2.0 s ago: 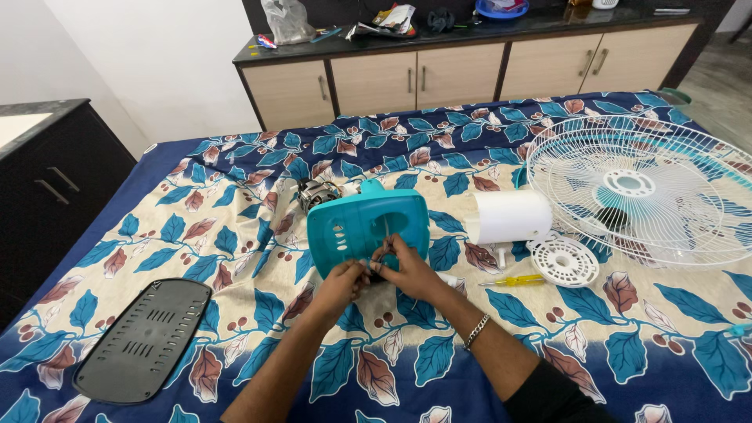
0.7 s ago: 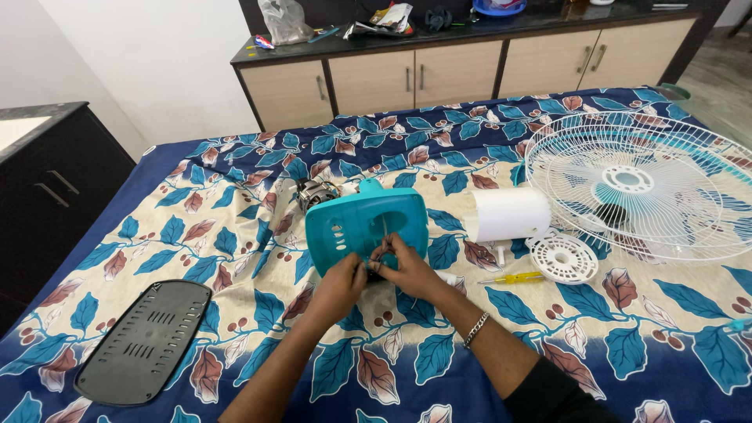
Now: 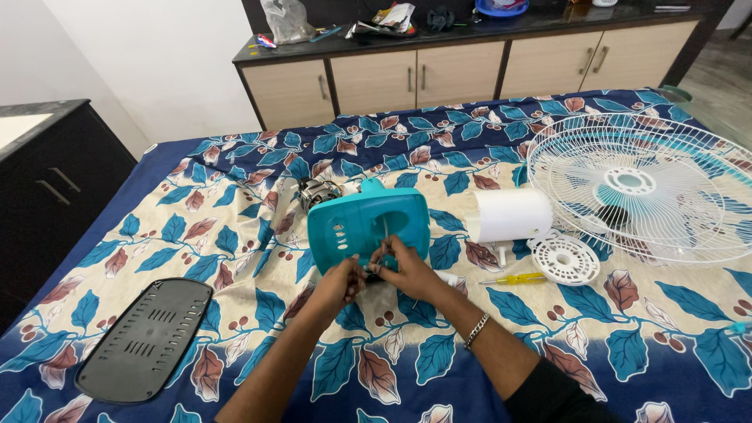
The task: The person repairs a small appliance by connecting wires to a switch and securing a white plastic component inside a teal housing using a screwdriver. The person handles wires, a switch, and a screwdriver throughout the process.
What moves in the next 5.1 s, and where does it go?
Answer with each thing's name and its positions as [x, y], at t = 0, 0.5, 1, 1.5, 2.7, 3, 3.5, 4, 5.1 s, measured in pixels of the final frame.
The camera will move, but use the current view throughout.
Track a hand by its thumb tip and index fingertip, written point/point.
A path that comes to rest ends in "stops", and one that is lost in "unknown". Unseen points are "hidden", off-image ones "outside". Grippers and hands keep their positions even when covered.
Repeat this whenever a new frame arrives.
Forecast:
left hand: [354, 259]/[362, 277] [363, 271]/[360, 269] [354, 260]/[365, 282] [362, 270]/[363, 278] [358, 279]/[354, 276] [356, 259]/[361, 275] [360, 269]/[371, 275] [357, 278]/[357, 272] [359, 264]/[367, 270]

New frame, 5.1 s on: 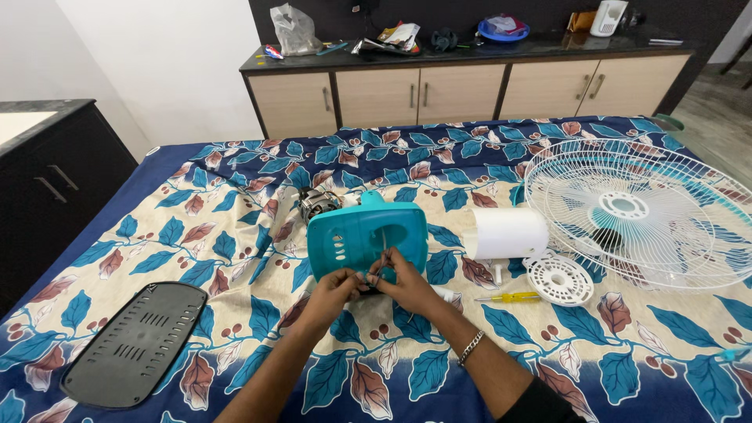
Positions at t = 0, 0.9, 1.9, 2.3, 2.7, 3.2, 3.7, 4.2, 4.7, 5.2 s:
left hand: [358, 275]/[365, 281] [366, 300]/[358, 280] [356, 275]/[355, 261] [358, 276]/[355, 260] [361, 281]/[359, 265] [363, 280]/[360, 265] [363, 283]/[361, 265] [364, 283]/[362, 267] [363, 283]/[361, 268] [360, 290]/[357, 278]

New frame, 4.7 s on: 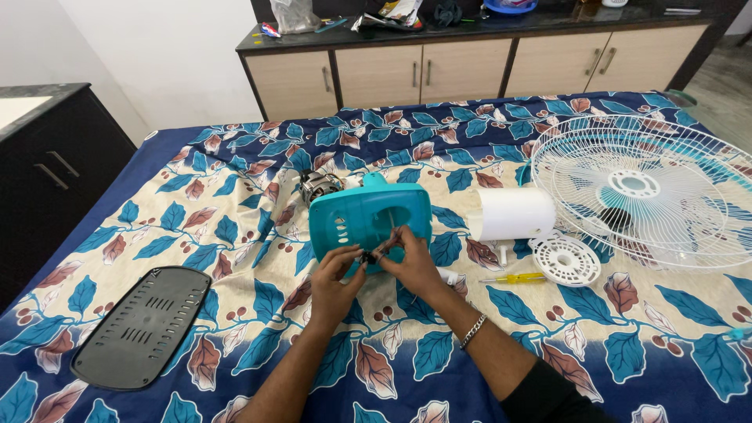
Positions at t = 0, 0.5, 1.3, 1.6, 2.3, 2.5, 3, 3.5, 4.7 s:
black push-button switch: [367, 257] [358, 264] [362, 266] stops
left hand: [364, 267]/[362, 251] [362, 274]/[358, 262] [369, 281]/[350, 249] [368, 277]/[355, 250] [360, 273]/[355, 253] [360, 271]/[352, 260] [361, 270]/[349, 258] [363, 267]/[345, 253] [364, 275]/[351, 251]
right hand: [375, 256]/[390, 241] [379, 266]/[385, 246] [379, 272]/[378, 254] [378, 276]/[375, 256] [377, 275]/[377, 264] [378, 278]/[376, 264] [377, 274]/[381, 259] [377, 270]/[383, 255] [379, 266]/[384, 246]

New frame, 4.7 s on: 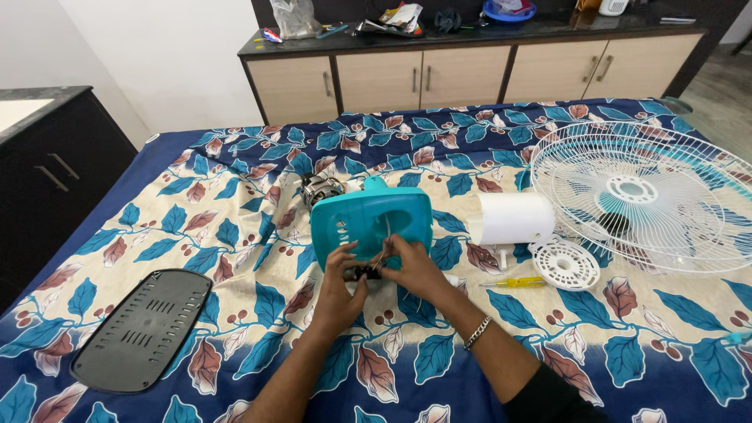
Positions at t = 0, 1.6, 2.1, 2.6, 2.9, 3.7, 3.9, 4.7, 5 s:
black push-button switch: [365, 273] [367, 273] [368, 274] [367, 274] [367, 275] [366, 272] [365, 266] [361, 256] [359, 254]
right hand: [380, 270]/[385, 250] [376, 271]/[380, 251] [377, 271]/[382, 252] [376, 273]/[382, 255] [378, 274]/[383, 255] [378, 269]/[384, 252] [378, 264]/[388, 248] [378, 255]/[389, 237] [380, 250]/[392, 232]

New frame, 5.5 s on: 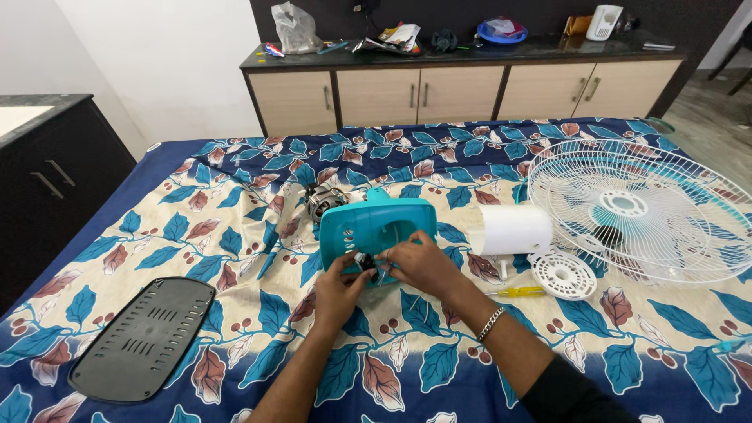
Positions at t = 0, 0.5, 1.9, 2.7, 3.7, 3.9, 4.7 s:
black push-button switch: [365, 263] [364, 264] [368, 270] stops
grey cable with thin wires: [385, 258] [381, 257] [387, 249] [396, 246] [390, 251] stops
left hand: [370, 273]/[355, 253] [370, 274]/[356, 256] [367, 282]/[363, 262] [378, 284]/[362, 263] [369, 274]/[358, 264] [369, 274]/[359, 262] [380, 288]/[365, 262]
right hand: [385, 272]/[383, 260] [385, 269]/[382, 258] [384, 268]/[386, 247] [388, 268]/[396, 245] [390, 279]/[393, 259] [420, 274]/[419, 258] [488, 288]/[488, 281]

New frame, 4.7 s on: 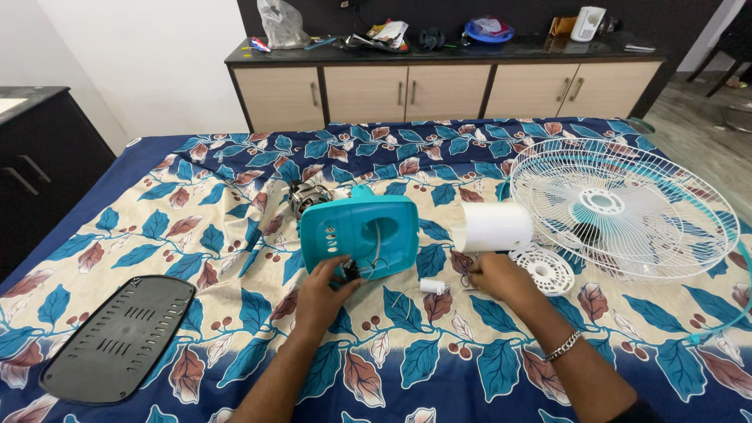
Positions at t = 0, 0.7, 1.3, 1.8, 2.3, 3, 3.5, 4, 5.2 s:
black push-button switch: [349, 270] [335, 252] [333, 247] [342, 246] [361, 241] [348, 261] [345, 258] [340, 253] [335, 246]
grey cable with thin wires: [376, 251] [376, 251] hidden hidden hidden hidden hidden [360, 253] [368, 248]
left hand: [362, 283]/[347, 258] [344, 265]/[332, 240] [335, 254]/[329, 238] [314, 249]/[302, 231] [320, 256]/[311, 234] [329, 266]/[300, 245] [338, 270]/[324, 251] [336, 269]/[304, 238] [353, 271]/[340, 258]
right hand: [469, 283]/[469, 276] [407, 282]/[411, 270] [349, 257]/[351, 233] [346, 252]/[353, 243] [370, 246]/[369, 242] [359, 266]/[360, 256] [354, 264]/[357, 256] [345, 258]/[349, 248] [432, 290]/[426, 268]

